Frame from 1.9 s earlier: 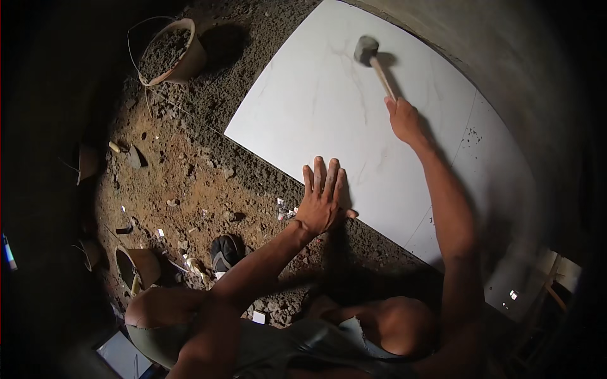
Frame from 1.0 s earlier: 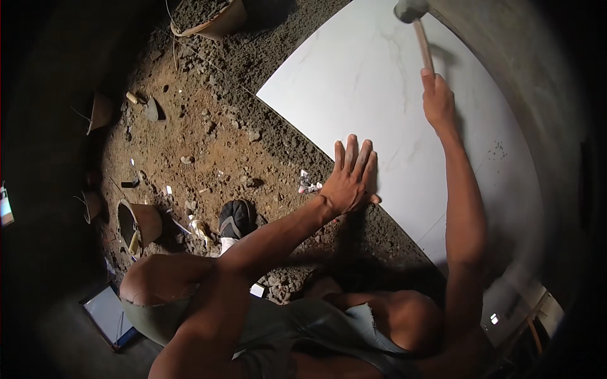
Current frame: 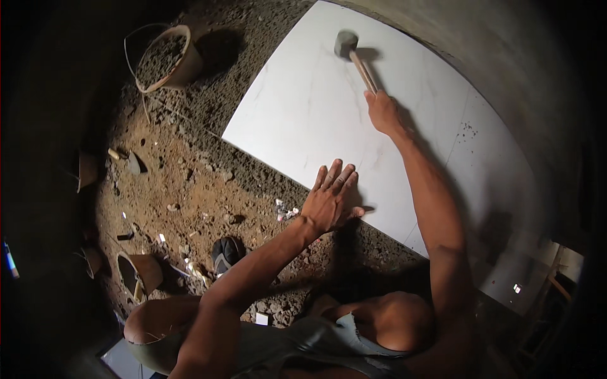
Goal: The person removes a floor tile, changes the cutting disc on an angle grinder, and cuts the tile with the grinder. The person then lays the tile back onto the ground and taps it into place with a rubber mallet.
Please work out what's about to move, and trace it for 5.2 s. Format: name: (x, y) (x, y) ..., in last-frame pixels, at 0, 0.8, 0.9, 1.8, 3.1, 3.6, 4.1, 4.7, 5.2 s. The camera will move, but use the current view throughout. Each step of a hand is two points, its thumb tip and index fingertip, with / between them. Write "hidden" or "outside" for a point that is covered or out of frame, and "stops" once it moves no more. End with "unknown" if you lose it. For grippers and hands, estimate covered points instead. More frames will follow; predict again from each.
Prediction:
rubber mallet with wooden handle: (355, 57) (395, 44) (411, 53) (465, 85) (453, 126) (457, 133) (486, 188) (463, 85) (494, 165)
left hand: (363, 212)/(353, 168) (380, 157)/(376, 118) (389, 157)/(386, 120) (427, 142)/(428, 116) (394, 139)/(400, 116) (393, 137)/(400, 115) (429, 179)/(441, 177) (434, 150)/(442, 121) (444, 106)/(451, 100)
right hand: (368, 82)/(379, 92) (397, 76)/(403, 84) (437, 103)/(435, 115) (456, 133)/(459, 143) (449, 170)/(450, 177) (452, 177)/(450, 187) (464, 221)/(453, 225) (459, 115)/(459, 125) (482, 198)/(470, 205)

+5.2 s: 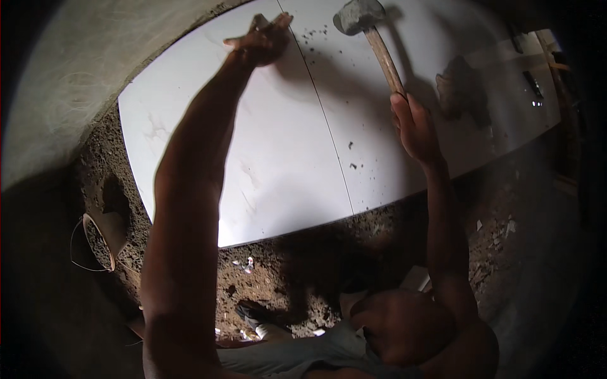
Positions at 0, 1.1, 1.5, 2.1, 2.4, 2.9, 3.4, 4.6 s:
rubber mallet with wooden handle: (374, 40) (303, 94) (331, 105) (356, 121) (351, 119) (392, 132) hidden hidden
left hand: (278, 41)/(280, 27) (284, 140)/(270, 111) (311, 156)/(312, 127) (338, 219)/(345, 201) (337, 213)/(349, 192) (313, 125)/(309, 99) (168, 252)/(163, 244) (188, 257)/(183, 256)
right hand: (394, 92)/(392, 109) (350, 157)/(365, 157) (370, 165)/(380, 167) (387, 181)/(391, 182) (383, 178)/(388, 179) (413, 195)/(415, 191) (424, 251)/(429, 245) (250, 211)/(246, 216)

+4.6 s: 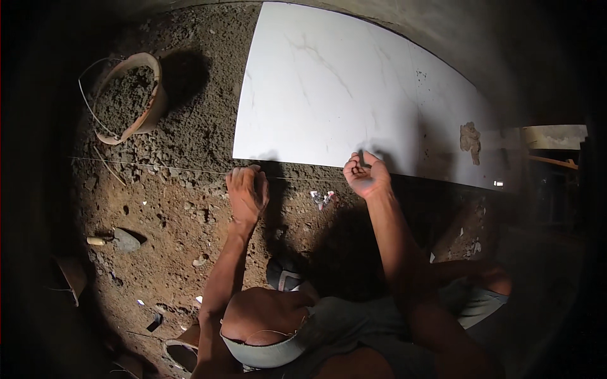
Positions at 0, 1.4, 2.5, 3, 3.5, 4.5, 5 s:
large white marble-look floor tile: (332, 93) (334, 88) (331, 85) (376, 116) (435, 342) outside hidden
left hand: (261, 172)/(259, 167) (280, 161)/(277, 163) (288, 132)/(281, 133) (351, 220)/(340, 209) unknown
right hand: (364, 148)/(357, 151) (364, 161)/(361, 164) (385, 153)/(386, 149) (490, 197)/(493, 198) unknown

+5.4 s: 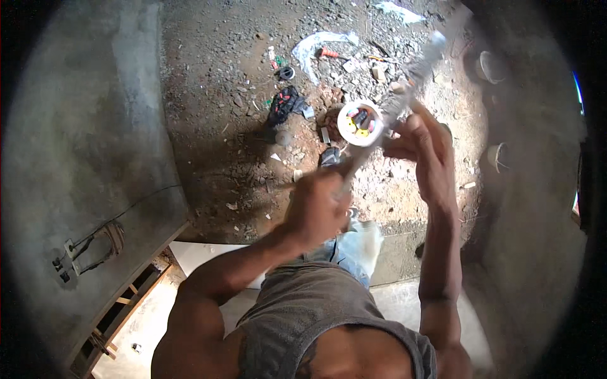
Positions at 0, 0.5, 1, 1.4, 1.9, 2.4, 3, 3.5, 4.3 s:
large white marble-look floor tile: (389, 118) (163, 126) (158, 18) outside (264, 30) (268, 40) stops
left hand: (342, 195)/(338, 188) (121, 167)/(112, 177) (100, 9)/(77, 25) outside (227, 10)/(226, 15) (233, 22)/(226, 28) (222, 39)/(218, 39) (215, 77)/(217, 76) (258, 124)/(267, 118)
right hand: (419, 127)/(404, 111) (251, 137)/(247, 152) (237, 63)/(233, 83) (293, 19)/(290, 38) (299, 49)/(298, 63) (298, 53)/(296, 67) (299, 68)/(305, 74) (272, 142)/(271, 146) (255, 130)/(261, 138)

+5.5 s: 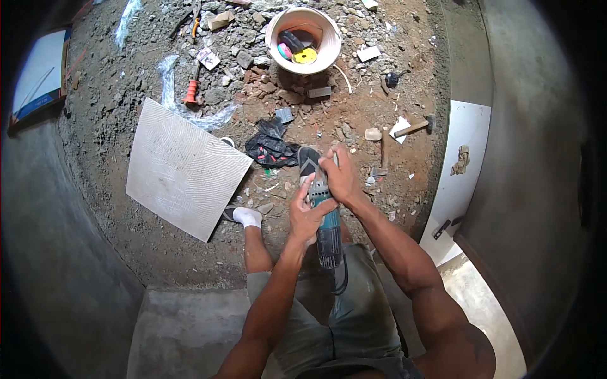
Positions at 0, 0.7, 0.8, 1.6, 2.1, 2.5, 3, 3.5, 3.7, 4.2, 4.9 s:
teal angle grinder: (323, 210) (325, 215) (324, 214) (318, 208) (316, 207) (315, 206) (308, 209) (305, 218) stops
left hand: (333, 201)/(317, 173) (335, 204)/(312, 180) (332, 202)/(310, 178) (324, 194)/(306, 168) (323, 194)/(306, 167) (322, 195)/(303, 167) (313, 197)/(292, 169) (312, 225)/(279, 184) (310, 224)/(276, 184) (303, 238)/(286, 192) (309, 225)/(291, 181)
right hand: (321, 159)/(330, 152) (338, 171)/(341, 164) (337, 169)/(341, 161) (330, 166)/(336, 151) (330, 164)/(336, 160) (326, 169)/(332, 160) (321, 172)/(322, 158) (309, 190)/(334, 178) (309, 190)/(332, 177) (309, 208)/(328, 171) (308, 191)/(327, 147)

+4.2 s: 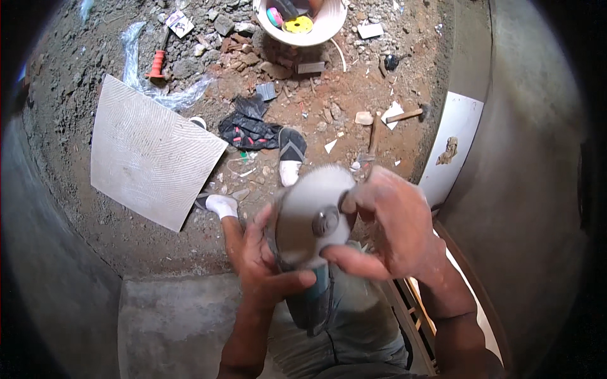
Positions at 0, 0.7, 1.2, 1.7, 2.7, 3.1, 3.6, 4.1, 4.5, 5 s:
teal angle grinder: (307, 256) (312, 254) (295, 288) (292, 270) (286, 243) (284, 249) (284, 247) (285, 251) (288, 253) (292, 258)
left hand: (309, 278)/(277, 205) (317, 263)/(286, 195) (310, 315)/(284, 217) (306, 278)/(261, 211) (300, 246)/(252, 201) (296, 246)/(255, 202) (292, 249)/(250, 202) (293, 252)/(247, 202) (294, 263)/(252, 204) (295, 268)/(261, 209)
right hand: (322, 253)/(352, 206) (318, 225)/(345, 162) (322, 315)/(343, 216) (314, 248)/(330, 217) (297, 215)/(307, 159) (301, 226)/(300, 164) (308, 217)/(311, 190) (306, 220)/(317, 199) (307, 232)/(311, 198) (311, 236)/(316, 197)

